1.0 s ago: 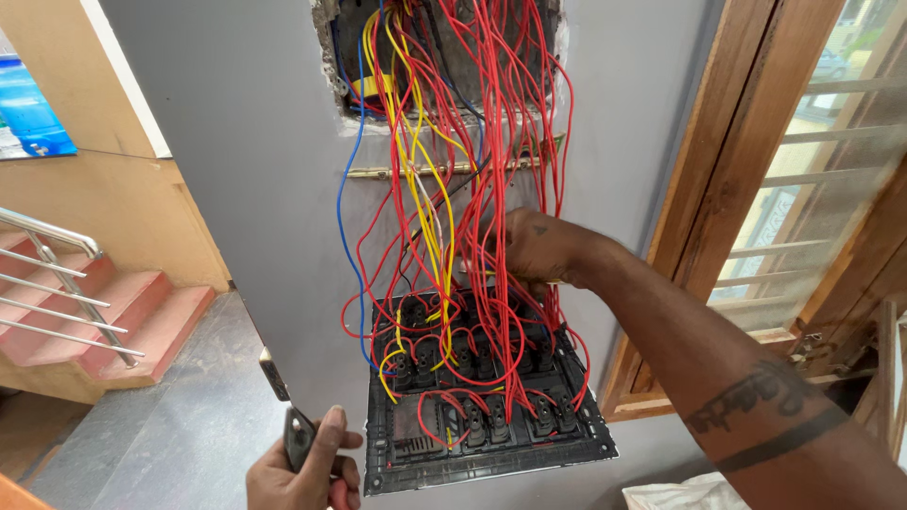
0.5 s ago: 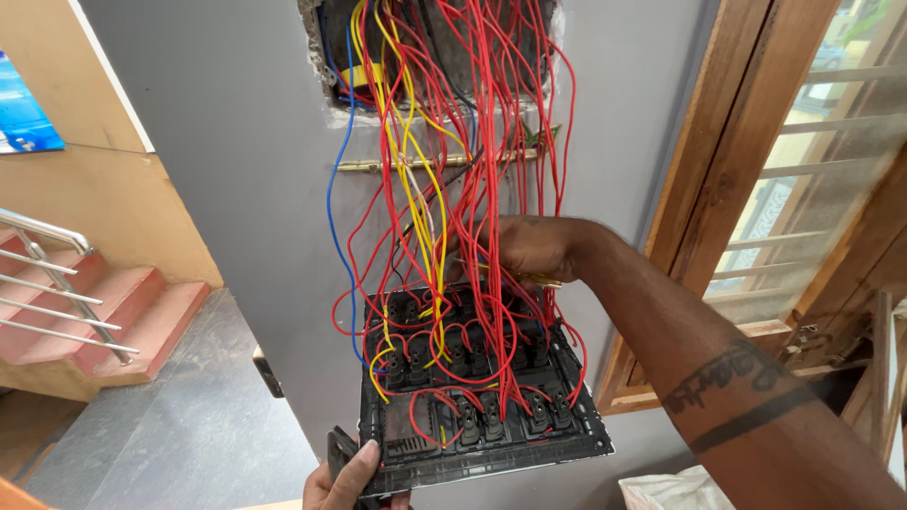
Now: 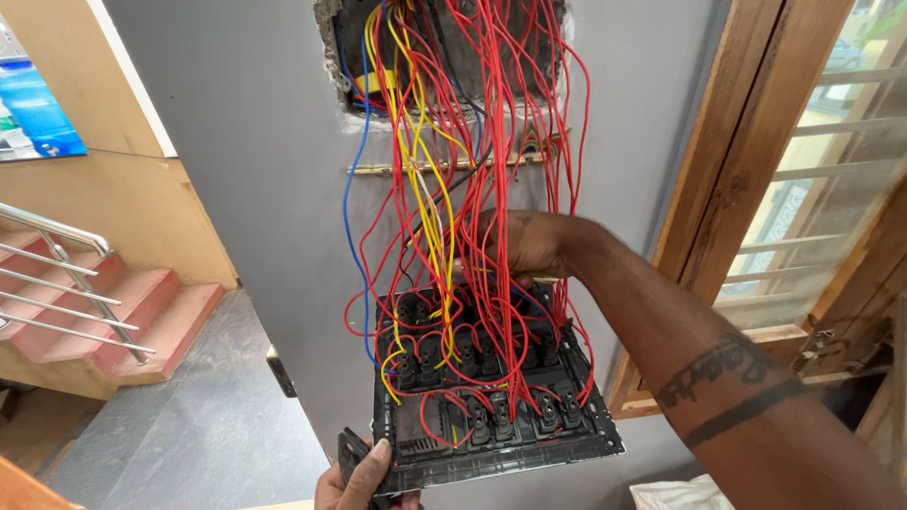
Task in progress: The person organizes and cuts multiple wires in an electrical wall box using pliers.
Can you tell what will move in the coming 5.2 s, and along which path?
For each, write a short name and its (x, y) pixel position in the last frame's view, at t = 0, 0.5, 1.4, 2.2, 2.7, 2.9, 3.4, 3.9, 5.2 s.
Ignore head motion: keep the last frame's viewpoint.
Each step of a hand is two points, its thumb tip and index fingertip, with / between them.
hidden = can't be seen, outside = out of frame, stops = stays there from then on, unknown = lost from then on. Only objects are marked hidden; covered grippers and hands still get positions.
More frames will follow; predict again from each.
black switchboard panel: (489, 385) (487, 385) (488, 379) (489, 375) (491, 371) (491, 370) (489, 370) (499, 356) (491, 380)
red-handled cutting pliers: (356, 462) (351, 462) (351, 465) (352, 465) (355, 464) (354, 465) (356, 466) (371, 455) (499, 507)
yellow tester screwdriver: (507, 273) hidden hidden (573, 286) (558, 287) (554, 287) (556, 277) (690, 198) (558, 240)
taped bundle of red wires: (561, 198) (560, 198) (611, 200) (651, 191) (638, 195) (634, 196) (622, 194) (608, 122) (535, 186)
left hand: (380, 441)/(404, 449) (380, 447)/(400, 449) (384, 452)/(400, 454) (381, 446)/(404, 455) (381, 451)/(407, 448) (382, 450)/(407, 448) (382, 453)/(406, 443) (395, 445)/(416, 433) (501, 455)/(489, 418)
right hand: (460, 267)/(468, 271) (453, 279)/(465, 277) (525, 235)/(516, 242) (563, 276)/(562, 258) (545, 277)/(554, 267) (541, 279)/(555, 269) (534, 274)/(545, 276) (725, 79)/(645, 171) (542, 278)/(543, 263)

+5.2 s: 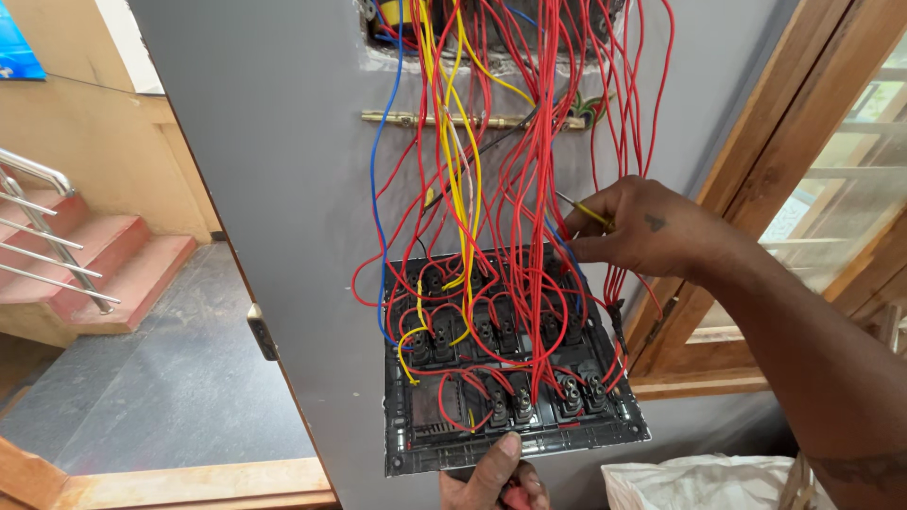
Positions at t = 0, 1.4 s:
right hand: (571, 254)/(571, 238) (575, 244)/(578, 221)

